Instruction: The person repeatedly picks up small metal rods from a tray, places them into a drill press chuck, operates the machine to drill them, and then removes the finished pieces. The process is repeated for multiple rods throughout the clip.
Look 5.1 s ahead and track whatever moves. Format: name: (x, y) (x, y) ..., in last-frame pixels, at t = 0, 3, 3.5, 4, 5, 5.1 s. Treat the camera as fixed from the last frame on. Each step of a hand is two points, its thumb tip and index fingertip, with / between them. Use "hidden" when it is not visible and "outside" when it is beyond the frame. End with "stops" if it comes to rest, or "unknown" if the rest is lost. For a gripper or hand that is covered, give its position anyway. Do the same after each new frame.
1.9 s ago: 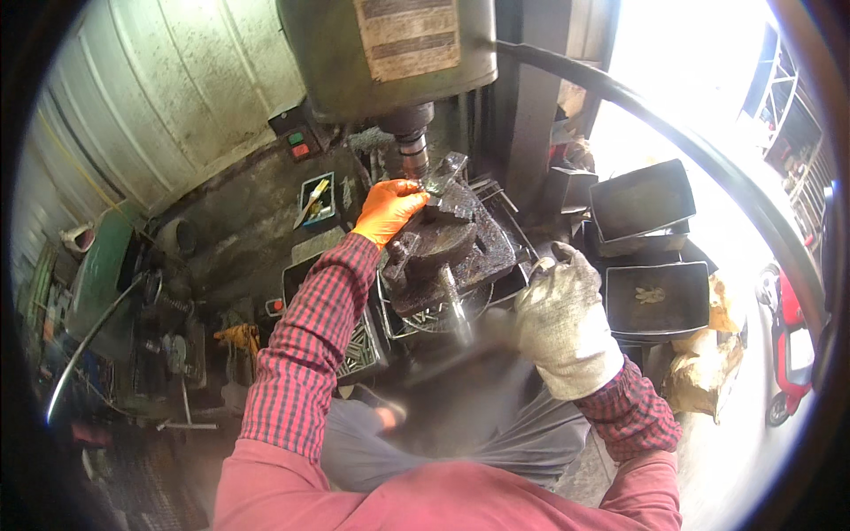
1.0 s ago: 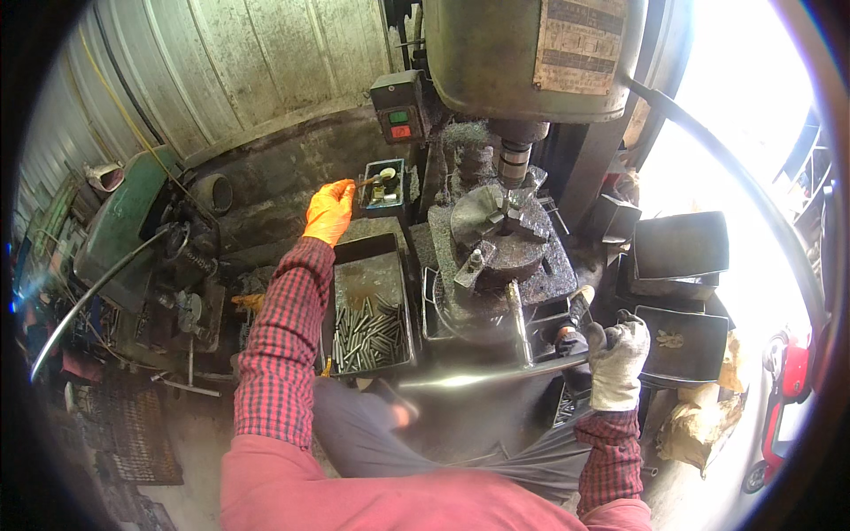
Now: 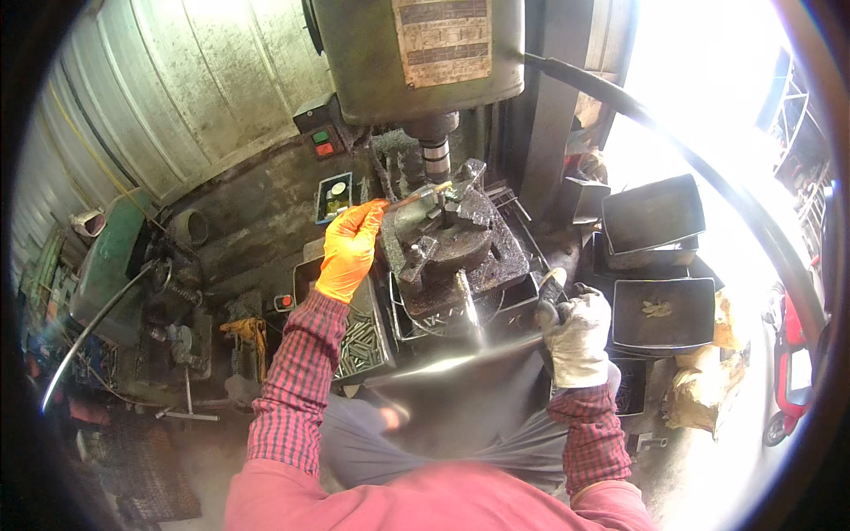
small oil brush: (417, 196) (325, 202) stops
long drill press feed lever: (711, 166) hidden (671, 203) (662, 205) (668, 200) (668, 199)
left hand: (376, 215)/(382, 207) (346, 316)/(331, 301) stops

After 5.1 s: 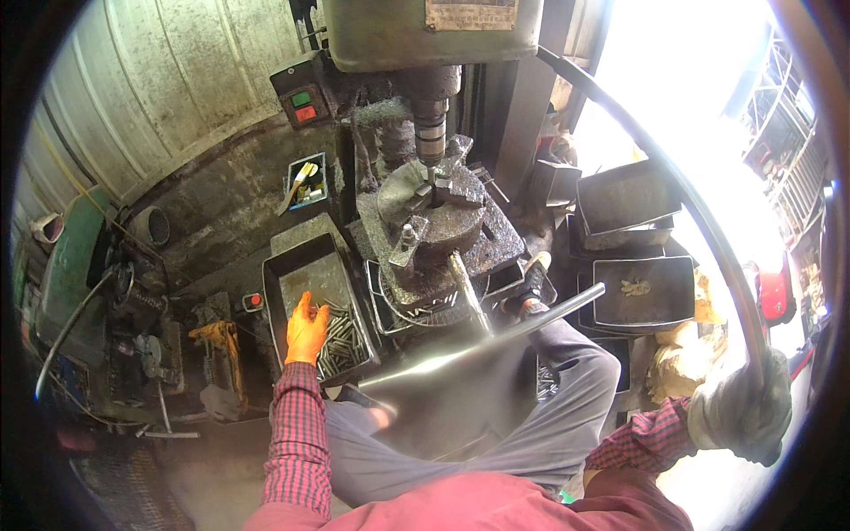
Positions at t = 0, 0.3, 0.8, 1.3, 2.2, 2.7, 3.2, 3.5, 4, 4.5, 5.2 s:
steel T-handle chuck key: (489, 342) (489, 342) (489, 342) (489, 342) (489, 342) (489, 342) (489, 339) (487, 337) (489, 341) (474, 319) (486, 340)
long drill press feed lever: (675, 173) (676, 167) (686, 164) (697, 160) (729, 151) (741, 149) (716, 114) stops
right hand: (782, 361)/(772, 385) (783, 354)/(775, 381) (792, 336)/(784, 361) (809, 320)/(804, 342) unknown

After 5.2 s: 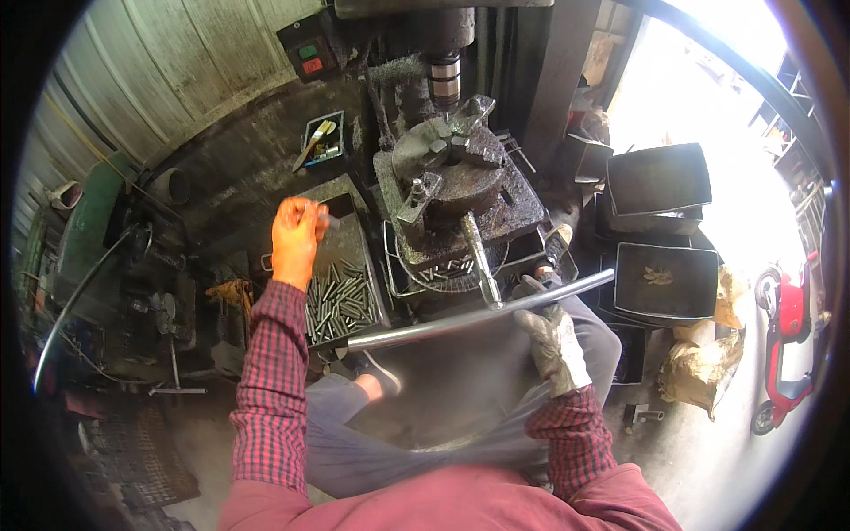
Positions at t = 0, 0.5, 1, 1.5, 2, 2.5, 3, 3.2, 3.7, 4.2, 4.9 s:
steel T-handle chuck key: (497, 311) (484, 313) (494, 316) (477, 297) (474, 241) (484, 312) (481, 316) (480, 317) (494, 314) (489, 319) (512, 325)
small metal rod: (327, 219) (443, 132) (441, 137) (442, 137) (447, 134) (447, 136) (449, 136) (450, 138) (449, 147) stops
left hand: (317, 209)/(314, 209) (434, 127)/(430, 121) (435, 130)/(434, 128) (437, 133)/(435, 131) (447, 139)/(442, 138) (448, 141)/(443, 139) (447, 140)/(443, 139) (447, 140)/(442, 139) (387, 266)/(395, 260) (391, 328)/(390, 327) (291, 157)/(291, 152)
right hand: (516, 318)/(529, 281) (576, 298)/(576, 264) (642, 274)/(652, 215) (440, 366)/(452, 283) (449, 346)/(440, 286) (414, 345)/(414, 323) (491, 307)/(508, 278) (403, 364)/(398, 349) (545, 244)/(584, 247) (549, 254)/(583, 268) (551, 258)/(587, 273)

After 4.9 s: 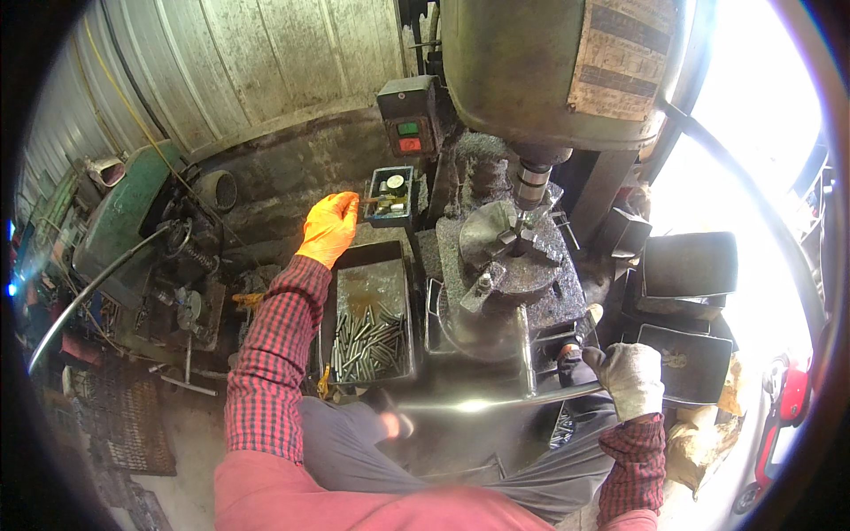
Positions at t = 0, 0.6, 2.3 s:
small oil brush: (376, 199) (395, 229) (378, 194)
steel T-handle chuck key: (533, 398) (517, 389) (523, 374)
left hand: (354, 203)/(354, 196) (358, 239)/(363, 232) (348, 294)/(334, 277)

